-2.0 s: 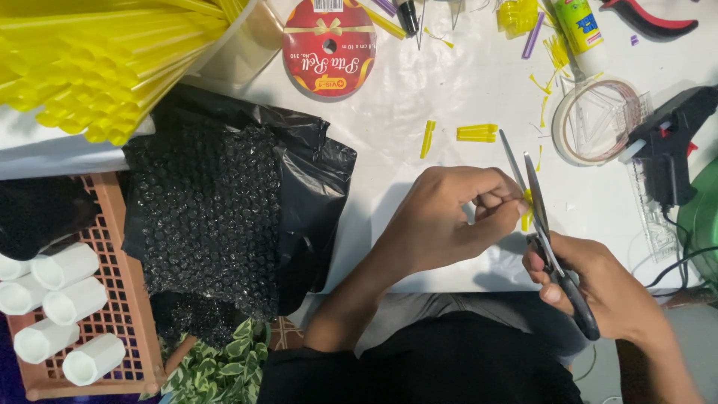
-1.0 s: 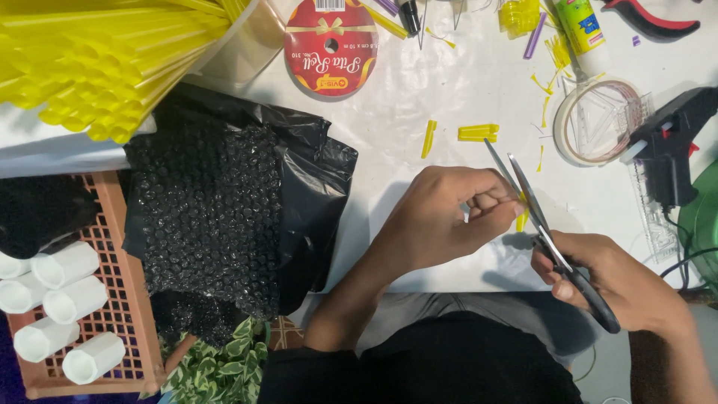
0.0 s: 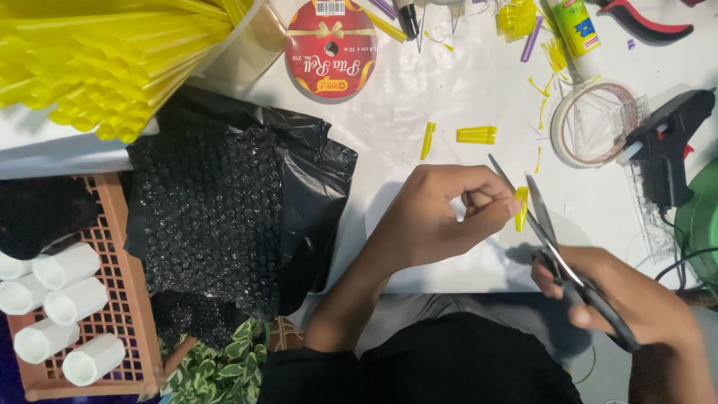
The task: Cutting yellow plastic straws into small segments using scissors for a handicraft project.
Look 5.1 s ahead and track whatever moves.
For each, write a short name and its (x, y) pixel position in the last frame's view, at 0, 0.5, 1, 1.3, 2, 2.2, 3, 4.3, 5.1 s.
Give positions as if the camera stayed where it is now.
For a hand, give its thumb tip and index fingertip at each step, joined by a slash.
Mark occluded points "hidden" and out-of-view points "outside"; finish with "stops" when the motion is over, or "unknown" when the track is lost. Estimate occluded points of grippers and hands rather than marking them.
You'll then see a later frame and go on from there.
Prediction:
black-handled scissors: (553, 251) (668, 202) (650, 194) (668, 217) (533, 250) (529, 248) (527, 242) (526, 243) (589, 236)
short yellow straw piece: (521, 209) (530, 232) (523, 219) (542, 204) (528, 181) (525, 180) (525, 194) (523, 195) (520, 155)
left hand: (509, 204)/(495, 223) (520, 228)/(511, 235) (517, 194)/(506, 205) (526, 204)/(523, 206) (505, 187)/(495, 201) (504, 187)/(494, 202) (512, 195)/(500, 211) (509, 197)/(499, 211) (496, 161)/(492, 169)
right hand: (574, 312)/(554, 297) (548, 229)/(609, 240) (535, 204)/(579, 219) (543, 199)/(595, 214) (530, 303)/(519, 298) (525, 299)/(516, 295) (525, 291)/(515, 286) (518, 286)/(523, 289) (553, 290)/(556, 271)

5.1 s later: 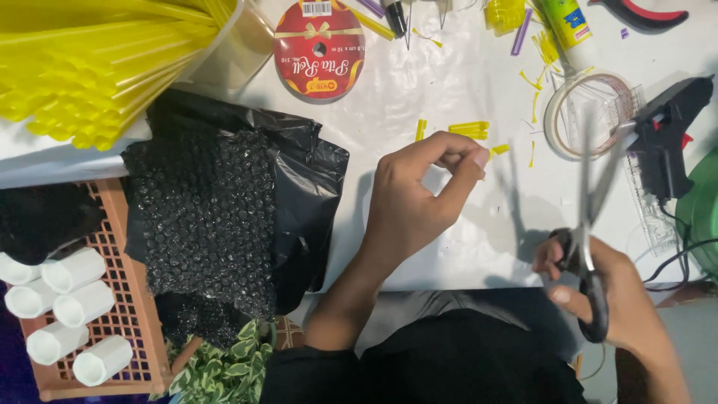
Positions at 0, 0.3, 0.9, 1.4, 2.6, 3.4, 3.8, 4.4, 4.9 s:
black-handled scissors: (585, 230) (573, 189) (528, 158) (585, 143) (606, 167) (616, 142) (585, 106) (626, 112) (615, 134)
short yellow straw piece: (498, 150) (470, 113) (436, 103) (428, 125) hidden (418, 131) stops
short yellow straw piece: (471, 135) (471, 135) (471, 135) (471, 135) (477, 140) (521, 153) (526, 178) (524, 179) (496, 139)
left hand: (481, 156)/(479, 164) (444, 125)/(451, 128) (420, 116)/(424, 113) (415, 131)/(413, 131) (435, 147)/(454, 152) (506, 159)/(497, 160) (508, 194)/(511, 192) (514, 188)/(515, 189) (488, 150)/(491, 162)
right hand: (549, 285)/(553, 266) (515, 192)/(544, 197) (499, 180)/(533, 173) (548, 165)/(574, 165) (547, 188)/(577, 196) (520, 153)/(561, 163) (526, 191)/(554, 179) (525, 179)/(574, 182) (534, 178)/(549, 168)

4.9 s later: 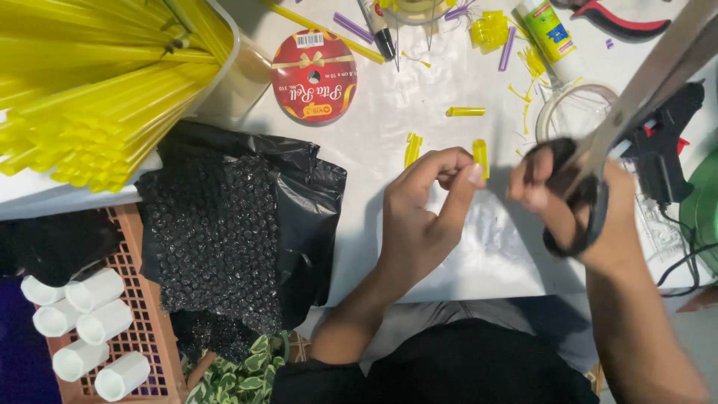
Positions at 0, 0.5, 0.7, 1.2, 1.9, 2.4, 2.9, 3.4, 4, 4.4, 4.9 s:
black-handled scissors: (597, 148) (511, 255) (509, 252) (511, 250) (514, 247) (514, 246) (514, 244) (512, 244) (510, 247) (517, 250) (517, 248)
short yellow straw piece: (480, 158) (495, 172) (498, 174) (501, 180) (502, 182) (502, 181) (502, 181) (498, 180) (489, 188) (497, 194) (497, 194)
left hand: (471, 169)/(477, 180) (487, 191)/(485, 196) (488, 193)/(492, 199) (497, 201)/(494, 209) (498, 201)/(497, 212) (499, 201)/(496, 211) (500, 200)/(497, 211) (497, 199)/(491, 207) (486, 199)/(483, 208) (494, 205)/(490, 216) (493, 204)/(487, 219)
right hand: (522, 193)/(537, 182) (500, 301)/(491, 308) (498, 297)/(482, 299) (503, 298)/(477, 301) (506, 300)/(474, 287) (507, 297)/(478, 298) (506, 294)/(491, 299) (503, 292)/(494, 301) (498, 294)/(494, 299) (509, 299)/(496, 300) (509, 296)/(505, 298)

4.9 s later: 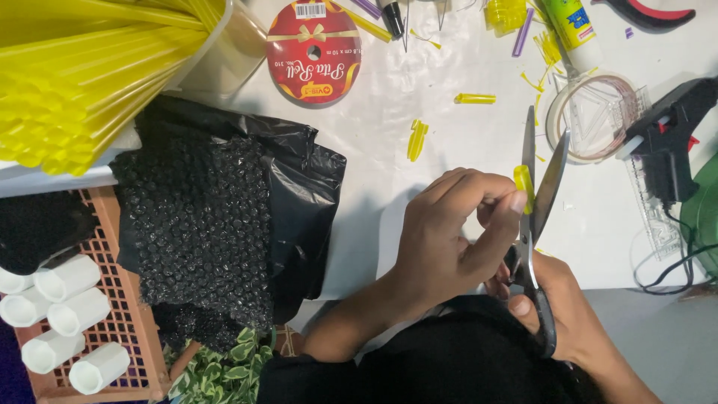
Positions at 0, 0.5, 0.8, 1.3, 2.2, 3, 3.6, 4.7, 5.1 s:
short yellow straw piece: (524, 189) (520, 193) (518, 196) (515, 200) (516, 204) (510, 205) (504, 214) (498, 222) (497, 221)
left hand: (514, 199)/(505, 214) (512, 203)/(501, 220) (508, 208)/(496, 224) (506, 211)/(493, 228) (507, 216)/(496, 226) (503, 214)/(491, 229) (499, 221)/(485, 233) (488, 232)/(480, 238) (487, 230)/(475, 239)
right hand: (519, 295)/(509, 294) (518, 296)/(511, 293) (515, 298)/(509, 290) (515, 297)/(511, 289) (517, 297)/(512, 288) (514, 296)/(513, 286) (520, 300)/(515, 286) (527, 301)/(523, 292) (526, 299)/(526, 294)

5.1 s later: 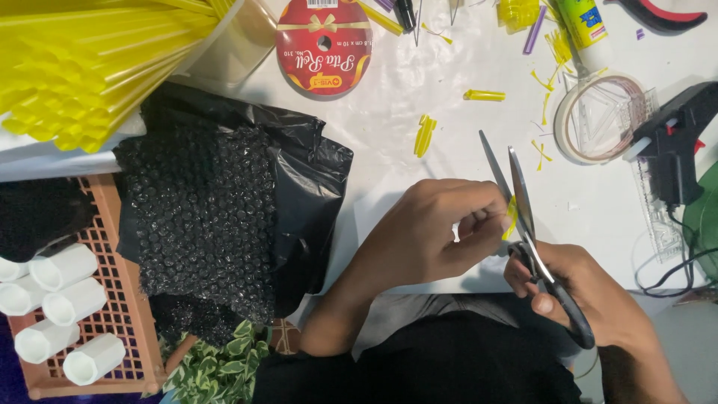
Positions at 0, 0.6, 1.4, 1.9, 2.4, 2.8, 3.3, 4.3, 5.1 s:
black-handled scissors: (530, 247) (529, 245) (533, 225) (567, 250) (550, 243) (549, 243) (547, 242) (547, 241) (584, 236)
short yellow straw piece: (510, 218) (512, 218) (543, 165) (523, 171) (534, 197) (532, 202) (531, 204) (533, 202) (417, 128)
left hand: (500, 227)/(488, 235) (502, 227)/(494, 231) (524, 173)/(527, 176) (504, 174)/(500, 187) (523, 196)/(512, 212) (523, 200)/(509, 219) (523, 201)/(515, 213) (522, 199)/(514, 214) (407, 129)/(405, 136)
right hand: (534, 297)/(532, 293) (532, 293)/(538, 291) (514, 276)/(511, 269) (581, 306)/(551, 298) (570, 298)/(545, 289) (564, 293)/(545, 292) (563, 293)/(561, 298) (570, 295)/(542, 294) (571, 288)/(558, 266)

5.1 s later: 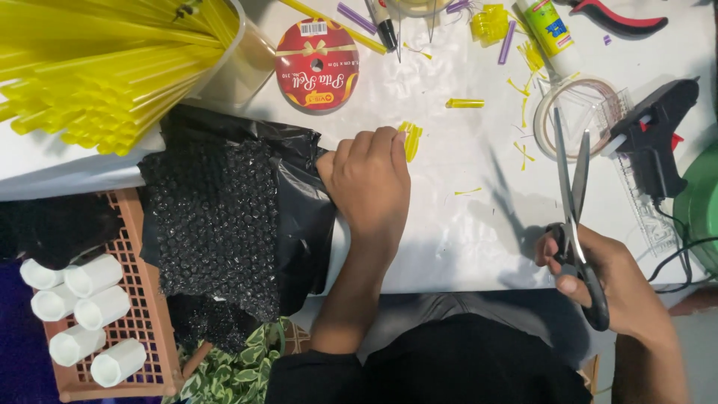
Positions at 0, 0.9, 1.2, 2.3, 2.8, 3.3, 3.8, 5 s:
black-handled scissors: (571, 228) (569, 219) (570, 221) (617, 181) (628, 174) (630, 168) (618, 160) (511, 232)
short yellow straw piece: (466, 103) (466, 103) (466, 102) (506, 217) (523, 197) (521, 178) (512, 180) (502, 165)
left hand: (396, 134)/(395, 141) (407, 134)/(406, 115) (437, 125)/(462, 95) (510, 193)/(518, 163) (511, 190)/(516, 177) (510, 195)/(508, 195) (499, 194)/(496, 202) (496, 181)/(488, 196)
right hand: (559, 277)/(550, 260) (556, 269)/(549, 253) (556, 271)/(547, 255) (518, 201)/(550, 207) (525, 198)/(561, 196) (522, 184)/(565, 188) (513, 186)/(552, 184) (502, 274)/(494, 274)

